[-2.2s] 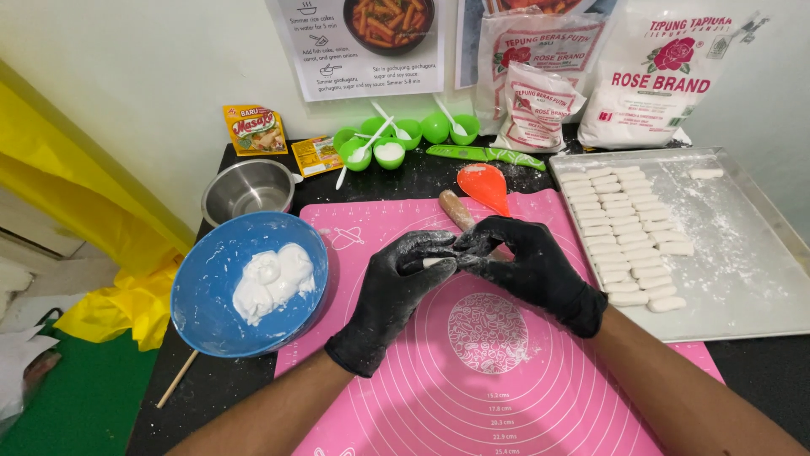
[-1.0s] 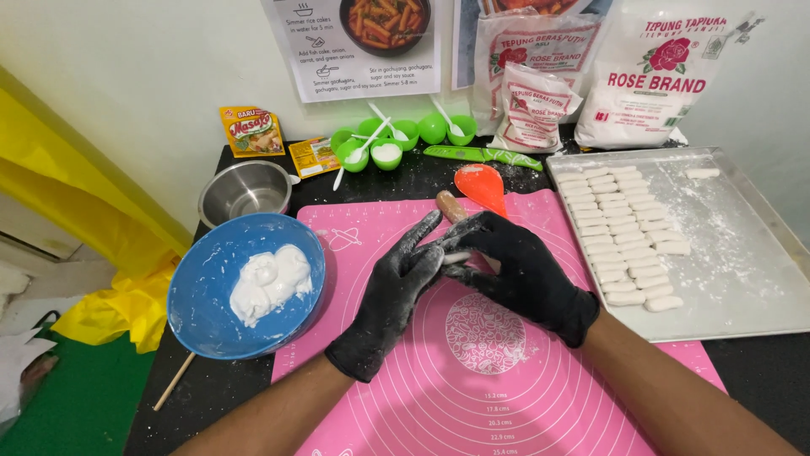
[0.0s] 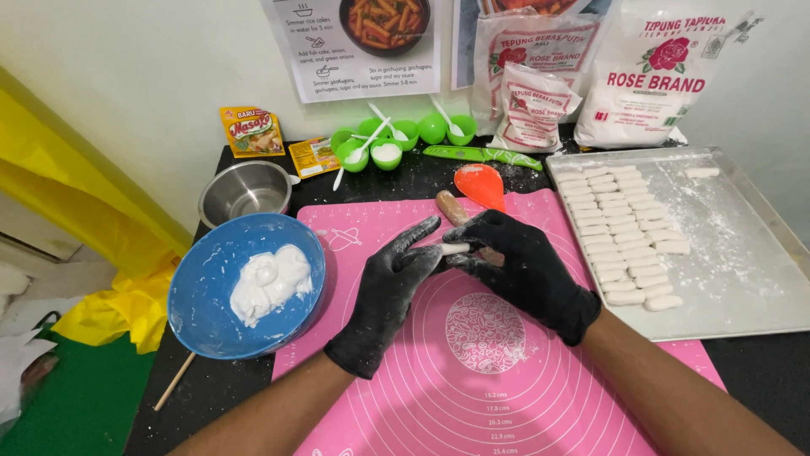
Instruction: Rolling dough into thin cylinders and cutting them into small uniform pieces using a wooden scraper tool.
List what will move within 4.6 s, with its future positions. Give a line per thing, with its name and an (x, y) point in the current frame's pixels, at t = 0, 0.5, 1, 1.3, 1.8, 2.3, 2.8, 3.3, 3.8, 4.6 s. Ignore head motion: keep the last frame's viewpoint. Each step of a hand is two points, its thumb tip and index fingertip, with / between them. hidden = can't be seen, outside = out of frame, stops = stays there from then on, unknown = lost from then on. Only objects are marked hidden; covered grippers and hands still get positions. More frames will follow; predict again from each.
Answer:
small white dough cylinder: (453, 248) (460, 257) (459, 254) (455, 252) (489, 225) (682, 242) (681, 260) stops
left hand: (426, 250)/(423, 220) (444, 255)/(440, 228) (440, 253)/(435, 224) (435, 248)/(429, 220) (427, 240)/(432, 220) (433, 244)/(441, 224) (427, 241)/(440, 224) (431, 243)/(440, 225) (432, 245)/(444, 229) (466, 293)/(475, 284)
right hand: (449, 263)/(453, 237) (440, 272)/(444, 247) (447, 267)/(449, 242) (446, 266)/(449, 239) (486, 231)/(487, 210) (676, 252)/(676, 233) (681, 271)/(677, 245) (714, 270)/(685, 249) (708, 257)/(694, 244) (489, 251)/(490, 232)

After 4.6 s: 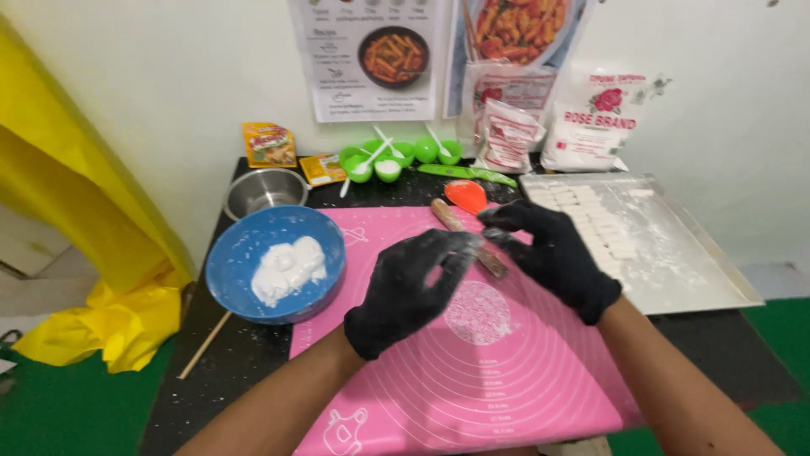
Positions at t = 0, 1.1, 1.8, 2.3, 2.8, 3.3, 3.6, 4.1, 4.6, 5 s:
blue plastic mixing bowl: (276, 263) (409, 226) (423, 231) stops
lump of white dough: (289, 269) (387, 221) (380, 231) (384, 239) (383, 243) (385, 233) (387, 238) (386, 245) stops
left hand: (468, 253)/(475, 245) (382, 181)/(399, 174) (376, 195)/(395, 188) (389, 202)/(394, 182) (393, 205)/(402, 182) (385, 204)/(400, 187) (383, 203)/(398, 186) (388, 201)/(399, 182) stops
right hand: (481, 232)/(482, 217) (435, 187)/(429, 172) (389, 253)/(388, 214) (385, 259)/(386, 219) (377, 260)/(385, 218) (383, 255)/(397, 221) (382, 256)/(394, 220) (377, 264)/(384, 225) (375, 266)/(387, 220) (381, 269)/(383, 225)

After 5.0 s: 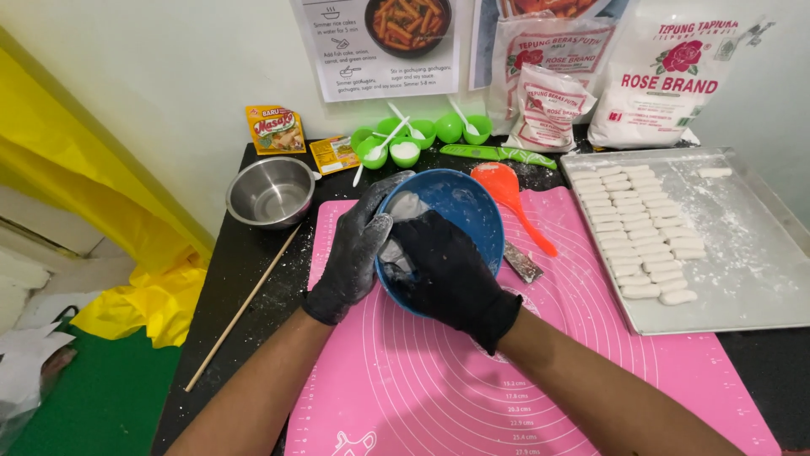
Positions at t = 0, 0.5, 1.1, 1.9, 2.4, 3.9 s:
lump of white dough: (396, 247) (402, 255) (395, 249) (398, 256) (408, 262) (417, 216)
left hand: (391, 208)/(409, 178) (413, 222)/(414, 176) (388, 208)/(407, 178) (403, 216)/(410, 179) (404, 214)/(415, 178) (395, 207)/(405, 175)
right hand: (393, 277)/(392, 229) (381, 270)/(390, 222) (378, 272)/(386, 222) (385, 282)/(389, 228) (395, 281)/(394, 244) (404, 236)/(412, 188)

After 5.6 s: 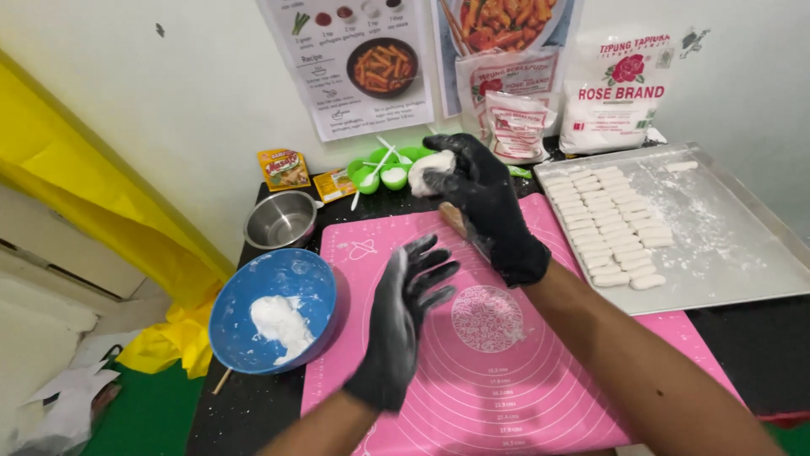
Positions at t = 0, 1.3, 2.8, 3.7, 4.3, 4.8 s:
left hand: (399, 258)/(432, 241) (465, 288)/(467, 262) (437, 293)/(439, 281) (447, 289)/(448, 282) (499, 273)/(498, 265) (524, 258)/(522, 253)
right hand: (427, 183)/(430, 149) (415, 305)/(389, 249) (405, 315)/(375, 269) (408, 326)/(379, 275) (393, 319)/(382, 271) (391, 314)/(376, 258)

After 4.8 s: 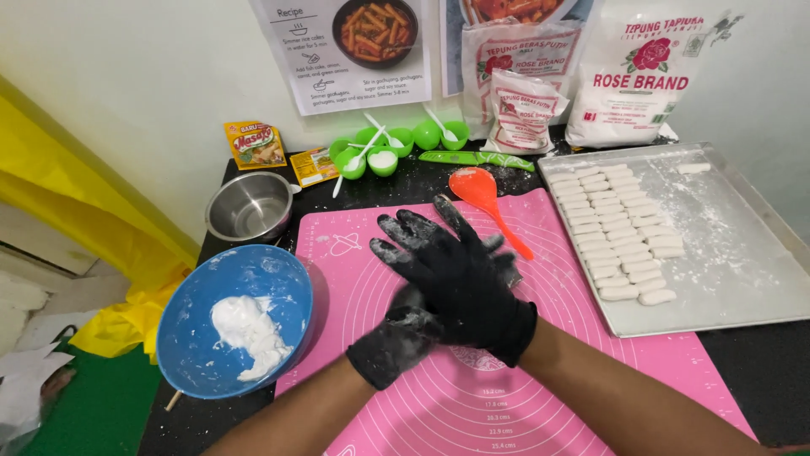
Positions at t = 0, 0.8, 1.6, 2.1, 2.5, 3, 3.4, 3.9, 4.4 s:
left hand: (533, 267)/(532, 262) (481, 260)/(476, 260) (412, 265)/(404, 269) (438, 262)/(426, 269) (461, 269)/(462, 264) (444, 254)/(456, 258) (400, 238)/(468, 228) (456, 311)/(463, 282) (442, 263)/(456, 268)
right hand: (380, 333)/(363, 265) (410, 323)/(375, 276) (404, 343)/(365, 284) (396, 360)/(365, 293) (421, 286)/(417, 207) (441, 238)/(433, 203) (381, 379)/(340, 335) (428, 323)/(386, 265) (419, 284)/(401, 222)

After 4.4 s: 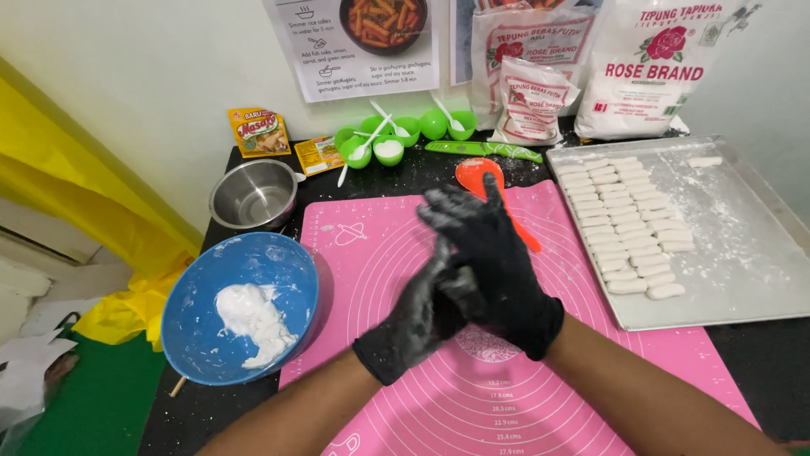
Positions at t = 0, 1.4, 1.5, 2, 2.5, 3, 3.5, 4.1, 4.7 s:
left hand: (447, 256)/(462, 262) (419, 222)/(461, 231) (399, 208)/(449, 217) (405, 221)/(461, 223) (422, 222)/(479, 230) (408, 229)/(468, 233) (400, 213)/(466, 213) (397, 219)/(465, 214) (419, 226)/(476, 230)
right hand: (427, 278)/(409, 215) (396, 286)/(391, 232) (405, 283)/(400, 230) (412, 263)/(408, 217) (435, 241)/(430, 199) (436, 238)/(432, 196) (433, 240)/(437, 192) (450, 230)/(442, 188) (459, 243)/(436, 198)

